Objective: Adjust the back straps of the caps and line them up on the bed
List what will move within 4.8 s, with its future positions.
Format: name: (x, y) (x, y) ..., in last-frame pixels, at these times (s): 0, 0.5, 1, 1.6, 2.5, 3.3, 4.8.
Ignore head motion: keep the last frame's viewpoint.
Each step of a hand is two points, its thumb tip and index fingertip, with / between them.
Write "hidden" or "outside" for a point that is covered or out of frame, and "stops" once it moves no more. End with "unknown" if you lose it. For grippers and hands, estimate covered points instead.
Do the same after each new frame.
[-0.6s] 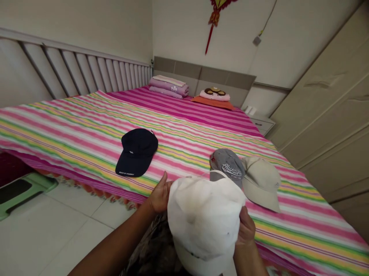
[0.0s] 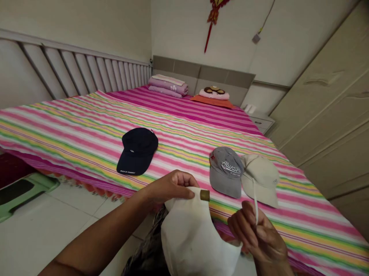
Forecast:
white CK baseball cap: (195, 238) (196, 244) (189, 246) (186, 246) (189, 244) (192, 248) (194, 242)
left hand: (197, 197)/(197, 193) (204, 202)/(204, 198) (202, 203)/(206, 195) (200, 204)/(204, 196) (206, 208)/(212, 203) (210, 211)/(215, 207) (208, 214)/(212, 203)
right hand: (257, 223)/(252, 224) (237, 203)/(227, 211) (218, 211)/(216, 231) (215, 215)/(213, 236) (217, 215)/(219, 235) (219, 216)/(222, 234) (217, 214)/(221, 218)

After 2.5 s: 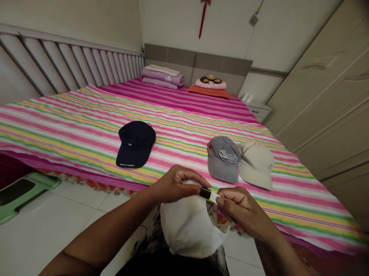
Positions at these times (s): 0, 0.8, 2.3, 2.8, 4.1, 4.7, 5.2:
white CK baseball cap: (189, 223) (192, 226) (194, 222) (191, 221) (196, 237) (196, 231) (199, 230)
left hand: (204, 191)/(209, 187) (208, 194)/(212, 190) (206, 197)/(209, 186) (201, 191)/(204, 181) (205, 197)/(208, 185) (202, 192)/(205, 181) (205, 172)/(203, 185)
right hand: (214, 197)/(216, 214) (216, 198)/(219, 214) (215, 196)/(218, 200) (214, 192)/(215, 201) (208, 190)/(211, 193) (209, 188)/(211, 198) (212, 190)/(217, 199)

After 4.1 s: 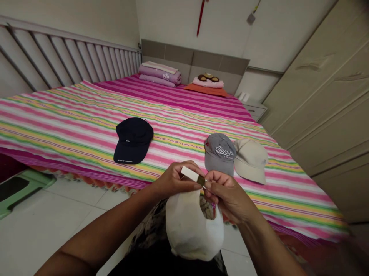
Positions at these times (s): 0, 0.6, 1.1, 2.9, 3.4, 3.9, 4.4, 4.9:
white CK baseball cap: (192, 225) (192, 219) (194, 219) (181, 186) (183, 191) (181, 191) (185, 184) (183, 157)
left hand: (201, 188)/(204, 177) (198, 184)/(202, 174) (201, 164)/(200, 178) unknown
right hand: (204, 182)/(207, 185) (205, 180)/(207, 189) (208, 181)/(212, 190) (210, 154)/(200, 156) (207, 170)/(200, 169) (200, 172)/(191, 171) (202, 168)/(194, 167) (204, 166)/(193, 166)

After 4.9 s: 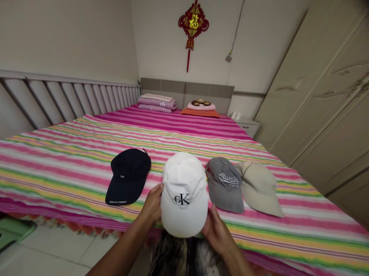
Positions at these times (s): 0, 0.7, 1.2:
white CK baseball cap: (184, 194) (191, 172) (191, 176)
left hand: (168, 184)/(167, 186) (180, 166)/(180, 168) unknown
right hand: (209, 202)/(197, 202) (199, 193)/(203, 194) (201, 206)/(204, 206)

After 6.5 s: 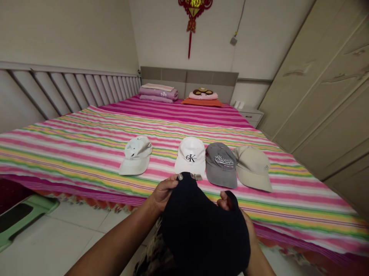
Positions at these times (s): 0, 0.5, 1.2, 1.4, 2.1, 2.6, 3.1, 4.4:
navy baseball cap: (203, 228) (195, 242) (198, 247) (197, 248) (194, 253) (194, 254) (192, 245) (191, 247)
left hand: (180, 184)/(186, 181) (192, 204)/(195, 199) (203, 210)/(206, 199) (203, 210)/(207, 202) (197, 216)/(202, 202) (199, 219)/(200, 203) (190, 197)/(192, 192) (193, 205)/(193, 195)
right hand: (235, 195)/(222, 193) (252, 202)/(237, 205) (230, 196)/(227, 202) (220, 196)/(220, 203) (206, 200)/(207, 208) (200, 204)/(201, 210) (207, 200)/(210, 213) (202, 199)/(206, 210)

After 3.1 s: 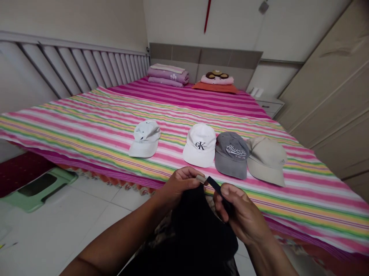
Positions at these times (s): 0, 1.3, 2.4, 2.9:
navy baseball cap: (202, 228) (201, 230) (203, 235) (203, 234)
left hand: (201, 183)/(203, 178) (205, 191)/(205, 182) (209, 196)/(210, 185) (206, 194)/(207, 184)

